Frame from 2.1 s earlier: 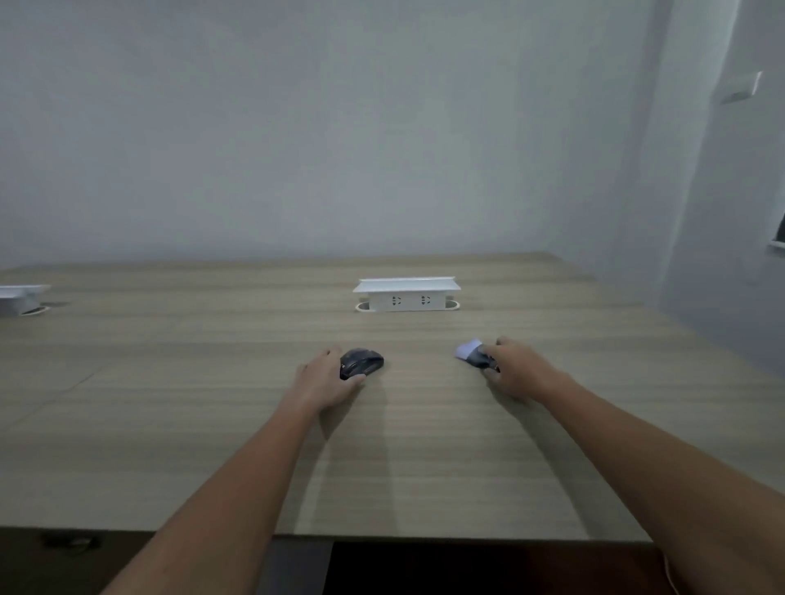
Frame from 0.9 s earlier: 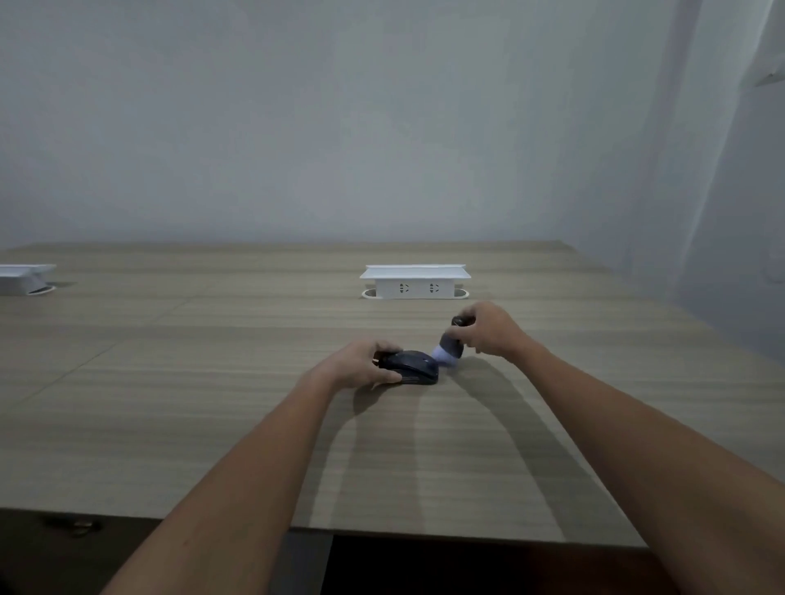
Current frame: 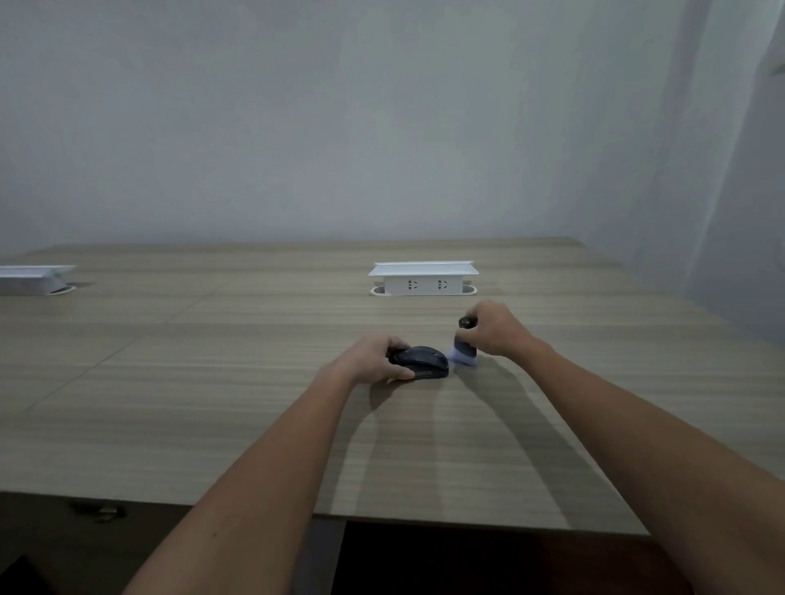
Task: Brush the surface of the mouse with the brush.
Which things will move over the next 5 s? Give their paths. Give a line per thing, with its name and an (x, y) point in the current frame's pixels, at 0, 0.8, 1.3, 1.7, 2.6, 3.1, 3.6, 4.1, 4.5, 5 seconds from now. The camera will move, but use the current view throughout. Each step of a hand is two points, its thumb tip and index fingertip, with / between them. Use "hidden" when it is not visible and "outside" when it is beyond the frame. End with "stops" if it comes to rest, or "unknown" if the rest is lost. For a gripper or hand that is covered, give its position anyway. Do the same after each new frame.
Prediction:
black-handled brush with pale bristles: (466, 342) (442, 334) (463, 335) (447, 338) (451, 340) (466, 341) (459, 348) (453, 341) (458, 343) (440, 330)
right hand: (465, 336)/(474, 343) (445, 326)/(461, 338) (461, 329)/(478, 337) (450, 328)/(465, 340) (457, 331)/(472, 343) (465, 332)/(479, 344) (463, 339)/(477, 352) (457, 331)/(468, 345) (459, 336)/(471, 347) (443, 323)/(461, 332)

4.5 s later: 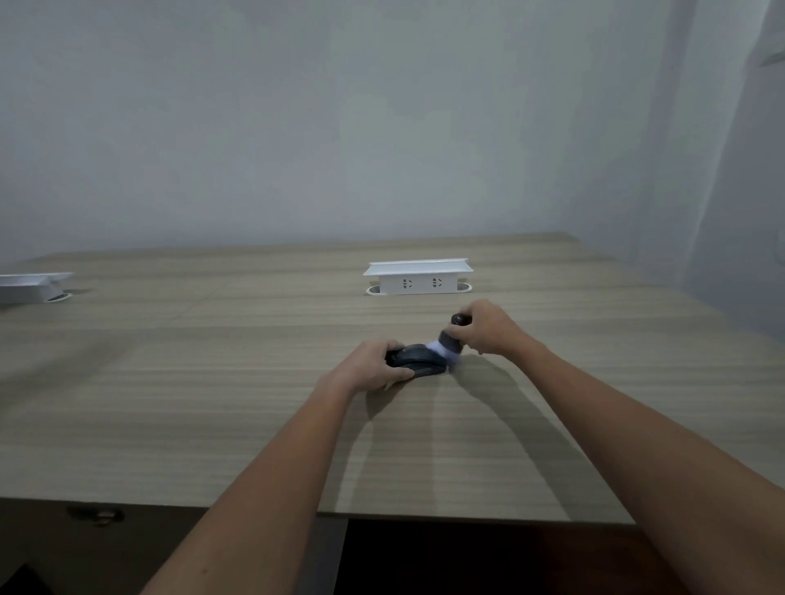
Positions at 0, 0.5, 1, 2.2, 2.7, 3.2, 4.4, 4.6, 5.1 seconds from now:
black-handled brush with pale bristles: (451, 340) (433, 327) (454, 333) (464, 345) (448, 352) (445, 348) (453, 347) (452, 352) (442, 332)
left hand: (410, 371)/(411, 359) (415, 374)/(412, 356) (417, 376)/(412, 358) (412, 350)/(414, 346) stops
right hand: (453, 333)/(464, 344) (437, 321)/(454, 329) (456, 326)/(470, 331) (461, 337)/(463, 341) (450, 347)/(449, 352) (445, 338)/(449, 347) (451, 338)/(459, 347) (449, 342)/(456, 351) (448, 325)/(458, 338)

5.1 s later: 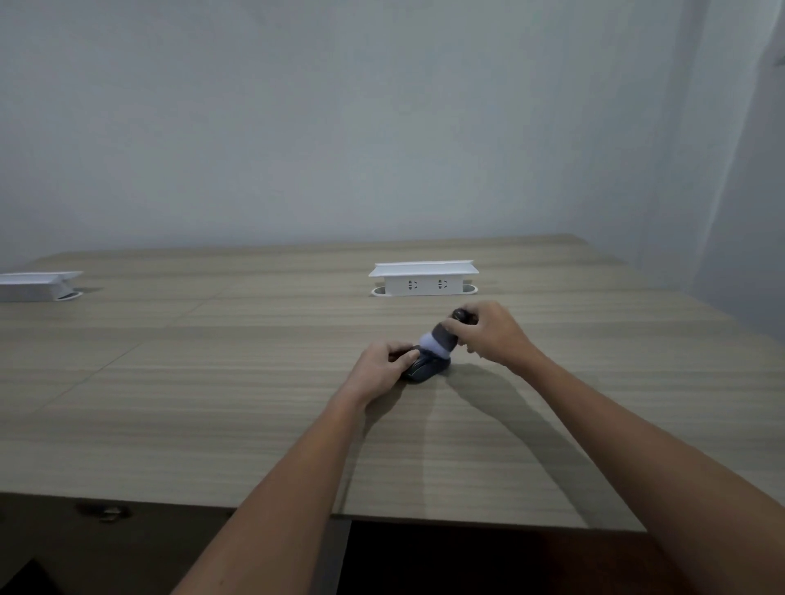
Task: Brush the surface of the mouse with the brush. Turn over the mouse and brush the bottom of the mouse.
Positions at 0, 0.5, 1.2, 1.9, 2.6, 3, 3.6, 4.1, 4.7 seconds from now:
black-handled brush with pale bristles: (446, 334) (462, 336) (463, 344) (453, 344) (445, 344) (459, 338) (456, 333) (466, 344) (468, 351)
left hand: (414, 355)/(419, 350) (414, 355)/(418, 350) (412, 352)/(418, 352) (402, 352)/(405, 348) (409, 382)/(412, 343) (414, 386)/(417, 349) (421, 390)/(417, 361) (420, 390)/(419, 370) (426, 395)/(419, 378)
right hand: (452, 326)/(462, 339) (464, 331)/(475, 339) (466, 339)/(481, 350) (462, 337)/(465, 351) (448, 334)/(453, 347) (458, 327)/(470, 339) (456, 327)/(465, 338) (462, 332)/(476, 342) (469, 342)/(478, 352)

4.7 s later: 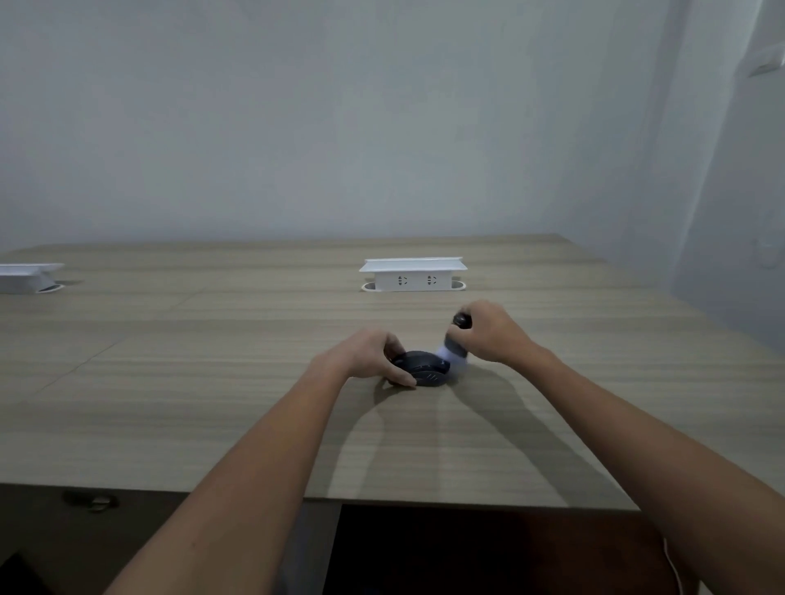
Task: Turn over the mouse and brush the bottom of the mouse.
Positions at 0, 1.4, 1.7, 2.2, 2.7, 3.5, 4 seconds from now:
black-handled brush with pale bristles: (456, 342) (454, 335) (462, 331) (441, 336) (460, 335) (464, 354) (444, 367)
left hand: (415, 385)/(408, 369) (420, 385)/(403, 369) (422, 386)/(402, 370) (427, 384)/(399, 365) (414, 353)/(423, 346) stops
right hand: (457, 334)/(466, 344) (451, 327)/(449, 332) (459, 325)/(458, 332) (445, 330)/(452, 341) (461, 329)/(459, 333) (461, 350)/(461, 351) (444, 358)/(440, 360)

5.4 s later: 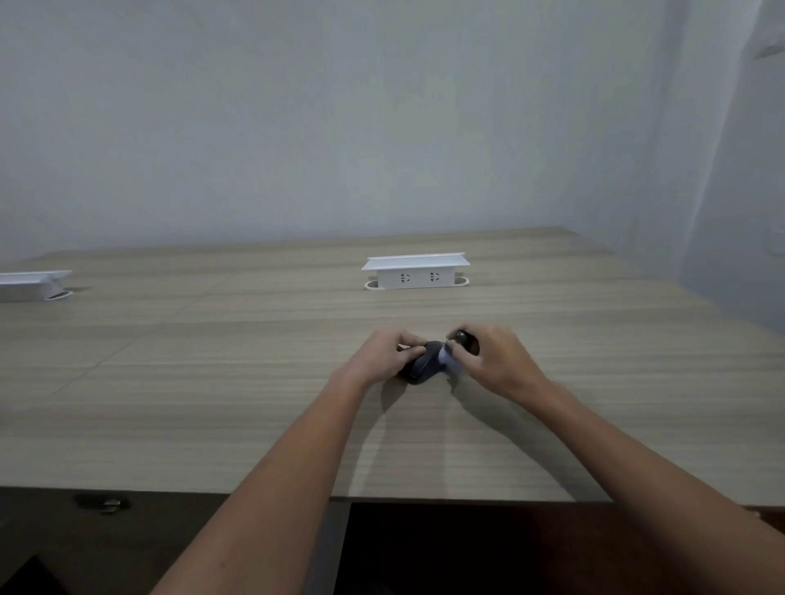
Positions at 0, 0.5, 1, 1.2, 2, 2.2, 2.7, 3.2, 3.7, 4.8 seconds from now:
black-handled brush with pale bristles: (456, 351) (451, 358) (443, 365) (459, 353) (453, 368) (454, 358) (468, 361) (468, 360) (463, 358) (474, 341)
left hand: (418, 349)/(427, 346) (419, 349)/(426, 345) (420, 349)/(428, 346) (421, 349)/(427, 348) (431, 351)/(425, 356) (433, 351)/(426, 355) (437, 351)/(424, 362) (440, 351)/(428, 356) (440, 357)/(428, 345) (416, 378)/(430, 351)
right hand: (452, 345)/(450, 345) (449, 352)/(445, 354) (444, 356)/(440, 360) (456, 344)/(454, 347) (448, 357)/(444, 359) (452, 350)/(449, 350) (464, 353)/(465, 355) (468, 349)/(464, 353) (467, 344)/(467, 359) (476, 331)/(480, 340)

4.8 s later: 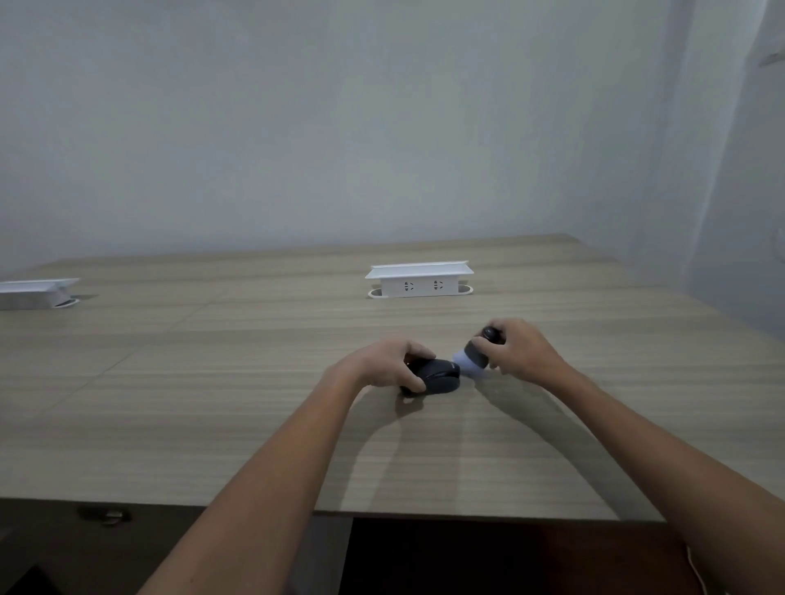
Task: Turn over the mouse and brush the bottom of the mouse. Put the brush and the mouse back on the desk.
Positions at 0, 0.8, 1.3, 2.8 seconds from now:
black-handled brush with pale bristles: (478, 352) (462, 361) (450, 356) (466, 357)
left hand: (420, 390)/(434, 361) (409, 367)/(406, 364) (414, 360)/(416, 362) (402, 352)/(404, 372)
right hand: (480, 342)/(484, 351) (466, 349)/(467, 362) (455, 341)/(455, 351) (468, 352)/(469, 355)

